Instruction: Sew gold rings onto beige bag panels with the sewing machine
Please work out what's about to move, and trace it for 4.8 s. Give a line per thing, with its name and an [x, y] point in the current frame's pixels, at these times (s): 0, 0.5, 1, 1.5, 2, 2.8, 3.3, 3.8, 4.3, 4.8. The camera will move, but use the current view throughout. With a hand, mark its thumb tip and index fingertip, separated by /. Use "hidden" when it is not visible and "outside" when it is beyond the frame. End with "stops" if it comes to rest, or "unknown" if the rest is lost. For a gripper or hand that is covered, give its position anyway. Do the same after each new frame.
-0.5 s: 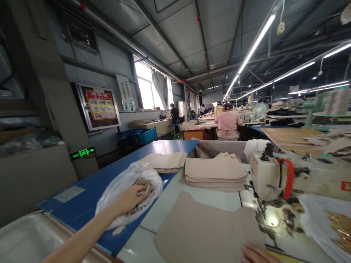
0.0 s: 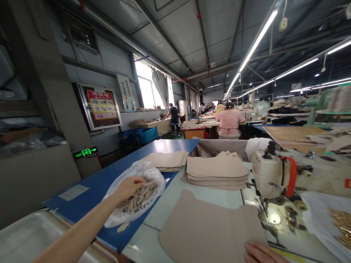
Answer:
beige bag panel: hidden [207, 232] [209, 207] stops
small beige fabric strip: hidden [154, 183] [261, 223] [275, 221] [270, 216] [273, 216] [271, 219] [273, 218] [268, 216] [270, 219]
small gold ring: hidden hidden hidden hidden hidden [329, 201] [305, 219] [281, 219] [275, 217] [274, 220]
left hand: [144, 183]/[146, 186] [157, 181]/[159, 183] [262, 222]/[253, 225] [280, 221]/[270, 223] [276, 215]/[269, 225] [275, 216]/[271, 222] [277, 223]/[272, 227] [270, 221]/[270, 228] [265, 218]/[265, 226] [268, 223]/[268, 232]

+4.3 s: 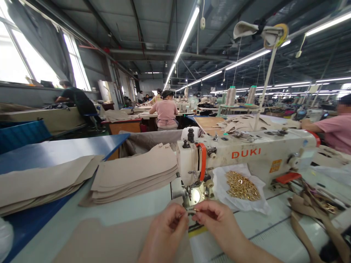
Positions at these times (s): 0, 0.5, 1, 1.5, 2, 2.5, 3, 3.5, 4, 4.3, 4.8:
small beige fabric strip: [190, 212] [191, 214] [190, 214] [189, 216] [189, 216] [187, 219] [189, 214] [190, 213] [190, 215] stops
small gold ring: [195, 210] [195, 213] [195, 211] [193, 215] [192, 214] [188, 219] [188, 212] [189, 211] [188, 214] [188, 215] [185, 217]
left hand: [187, 216]/[187, 225] [189, 221]/[189, 231] [193, 214]/[191, 216] [189, 210]/[188, 210] [196, 214]/[190, 216] [187, 221]/[184, 221] [193, 217]/[184, 218] [196, 214]/[186, 215] [195, 217]/[184, 215] [195, 219]/[184, 216] [187, 218]/[181, 213]
right hand: [195, 217]/[192, 213] [196, 215]/[193, 215] [196, 215]/[194, 215] [191, 215]/[194, 214] [191, 213]/[192, 214] [190, 225]/[192, 224] [191, 213]/[194, 217] [191, 214]/[195, 217] [191, 214]/[191, 213] [190, 215]/[193, 220] [190, 216]/[192, 217]

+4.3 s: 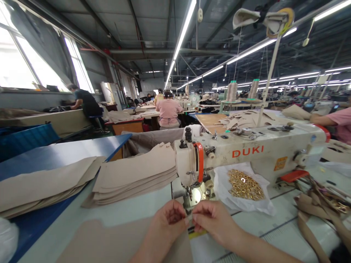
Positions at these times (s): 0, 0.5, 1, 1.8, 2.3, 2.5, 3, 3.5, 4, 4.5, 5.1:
beige bag panel: [122, 243] [122, 243] [118, 259] outside outside outside outside [126, 262] outside outside [141, 235]
small beige fabric strip: [189, 218] [189, 217] [187, 221] [186, 215] [187, 214] [185, 215] [187, 221] [188, 220] [188, 220] [185, 218] [192, 198]
left hand: [195, 221]/[184, 218] [186, 219]/[181, 214] [168, 220]/[174, 211] [182, 225]/[186, 230] [182, 222]/[185, 232] [182, 222]/[185, 231] [181, 222]/[185, 230] [184, 220]/[188, 227] [185, 221]/[188, 227] [183, 227]/[191, 225] [192, 204]/[197, 203]
right hand: [189, 217]/[193, 221] [190, 217]/[192, 218] [190, 220]/[194, 221] [186, 221]/[188, 223] [188, 220]/[190, 224] [202, 232]/[199, 234] [191, 251]/[193, 247] [191, 252]/[192, 252] [192, 251]/[193, 249] [190, 241]/[190, 238] [197, 216]/[195, 212]

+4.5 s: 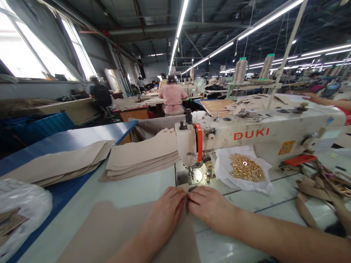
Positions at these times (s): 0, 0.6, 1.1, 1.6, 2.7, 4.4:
beige bag panel: [134, 230] [150, 202] [152, 197] [151, 201] [150, 197] [96, 143]
small beige fabric strip: [186, 194] [193, 178] [192, 176] [193, 176] [192, 177] hidden
left hand: [184, 200]/[191, 199] [193, 182]/[198, 182] [192, 178]/[196, 178] [191, 179]/[195, 179] [190, 181]/[193, 176] [80, 160]/[102, 140]
right hand: [190, 211]/[190, 209] [197, 192]/[196, 190] [197, 188]/[195, 187] [197, 190]/[195, 188] [197, 192]/[197, 193] [187, 208]/[181, 204]

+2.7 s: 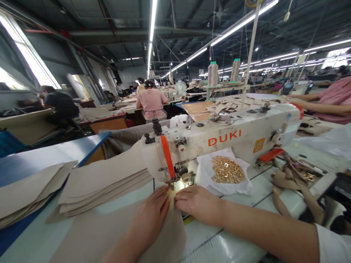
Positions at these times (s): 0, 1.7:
beige bag panel: [118, 234] [22, 180]
left hand: [170, 198]/[175, 191] outside/[32, 174]
right hand: [179, 210]/[179, 210] [164, 238]/[157, 233]

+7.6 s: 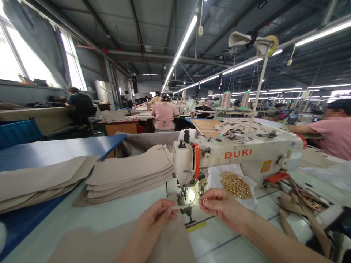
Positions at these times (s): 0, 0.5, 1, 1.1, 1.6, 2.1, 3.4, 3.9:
small beige fabric strip: [181, 207] [178, 211] [178, 211] [178, 212] [181, 214] [179, 209] [175, 221] [178, 215]
small gold ring: [200, 202] [183, 211] [183, 212] [182, 213] [186, 213] [180, 209] [175, 221] [176, 216]
left hand: [176, 207]/[176, 210] [176, 213]/[174, 217] [174, 213]/[176, 215] [175, 213]/[176, 215] [179, 213]/[175, 216] [180, 208]/[171, 213] [172, 225]/[170, 224] [178, 220]/[174, 215]
right hand: [203, 205]/[203, 201] [187, 211]/[182, 213] [188, 214]/[186, 212] [188, 214]/[185, 213] [186, 216]/[186, 211] [181, 205]/[180, 207] [181, 223]/[180, 227] [183, 216]/[183, 219]

